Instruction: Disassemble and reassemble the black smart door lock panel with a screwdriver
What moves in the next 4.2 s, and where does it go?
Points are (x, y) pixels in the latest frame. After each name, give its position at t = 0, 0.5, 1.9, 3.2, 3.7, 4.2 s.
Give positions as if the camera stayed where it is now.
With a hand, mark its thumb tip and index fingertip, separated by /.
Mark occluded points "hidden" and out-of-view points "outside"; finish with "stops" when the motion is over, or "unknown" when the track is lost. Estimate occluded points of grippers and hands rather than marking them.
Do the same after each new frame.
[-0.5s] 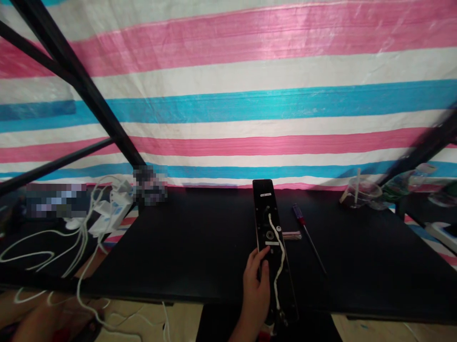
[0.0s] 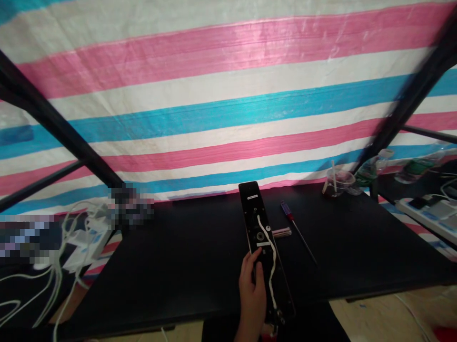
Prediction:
screwdriver with purple and red handle: (297, 230) (297, 230) (327, 228) (342, 289) hidden hidden
left hand: (260, 263)/(262, 252) (257, 262)/(251, 247) (232, 249)/(228, 247) (256, 290)/(246, 292) outside/(253, 324) (253, 285)/(249, 286)

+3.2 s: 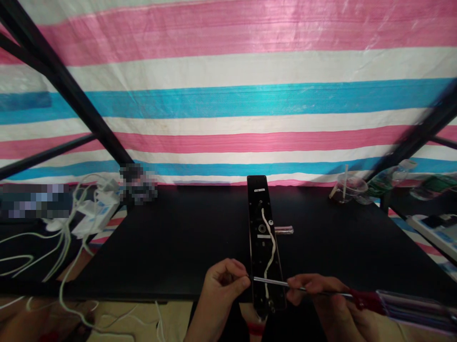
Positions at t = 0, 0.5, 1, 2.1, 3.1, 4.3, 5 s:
screwdriver with purple and red handle: (343, 295) hidden hidden (276, 218) (264, 210) (259, 214) (322, 258)
left hand: (251, 281)/(240, 282) (254, 332)/(244, 312) (248, 276)/(243, 276) (254, 246)/(249, 231) (256, 246)/(250, 231) (255, 247)/(249, 232) (226, 247)/(230, 239)

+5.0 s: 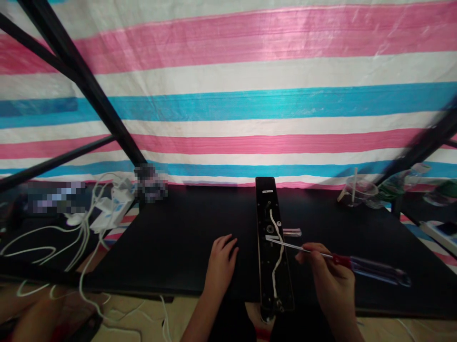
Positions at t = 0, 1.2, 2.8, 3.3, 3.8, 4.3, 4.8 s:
screwdriver with purple and red handle: (332, 257) (333, 278) (356, 307) (357, 293) (344, 274) (303, 159) (291, 158)
left hand: (234, 245)/(238, 237) (257, 272)/(252, 272) (259, 284)/(255, 282) (263, 290)/(258, 288) (257, 268)/(251, 263) (267, 257)/(258, 239) (265, 256)/(257, 237)
right hand: (311, 253)/(305, 252) (313, 277)/(304, 288) (326, 314)/(318, 306) (327, 295)/(321, 299) (316, 267)/(302, 275) (292, 160)/(289, 170) (282, 160)/(282, 169)

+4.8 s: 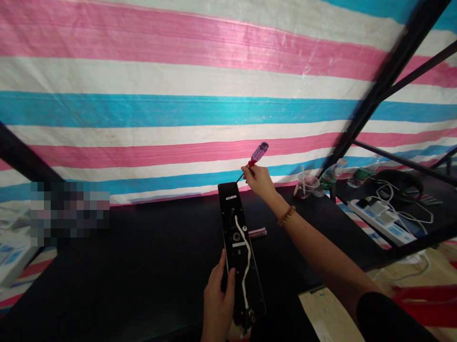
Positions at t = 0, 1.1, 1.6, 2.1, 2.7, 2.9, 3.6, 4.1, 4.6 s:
screwdriver with purple and red handle: (251, 164) (241, 162) (236, 162) (244, 160) (279, 177) (289, 220) (287, 235) (283, 236) (282, 237)
left hand: (234, 270)/(225, 251) (231, 270)/(225, 251) (232, 271)/(226, 251) (233, 271)/(226, 252) (202, 266)/(201, 251) (131, 244)/(125, 234) (172, 241)/(174, 233) (220, 256)/(219, 244) (230, 263)/(225, 244)
right hand: (242, 167)/(243, 176) (231, 168)/(235, 164) (230, 168)/(234, 164) (236, 167)/(239, 164) (270, 179)/(266, 184) (283, 214)/(282, 221) (280, 229)/(282, 232) stops

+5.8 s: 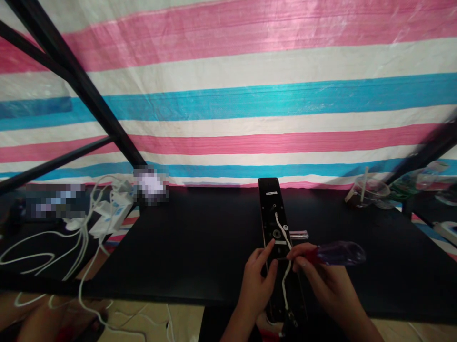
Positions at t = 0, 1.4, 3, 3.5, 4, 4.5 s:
screwdriver with purple and red handle: (311, 256) (317, 234) stops
left hand: (275, 260)/(274, 240) (268, 254)/(263, 233) (181, 192)/(179, 190) (255, 194)/(253, 190) (259, 197)/(251, 183) (258, 199)/(257, 187)
right hand: (295, 258)/(290, 263) (313, 230)/(316, 238) (275, 207)/(275, 192) (276, 204)/(278, 190) (274, 203)/(275, 191) (272, 203)/(270, 195)

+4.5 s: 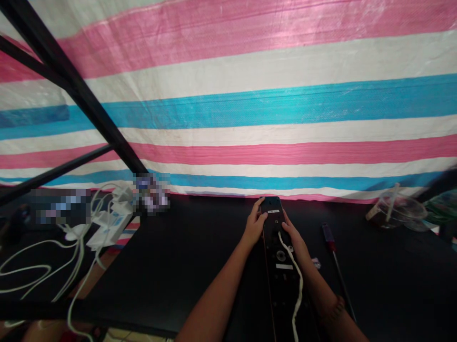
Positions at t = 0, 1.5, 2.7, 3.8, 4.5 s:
black smart door lock panel: (283, 267) (283, 263) (285, 271) (286, 278) (285, 277)

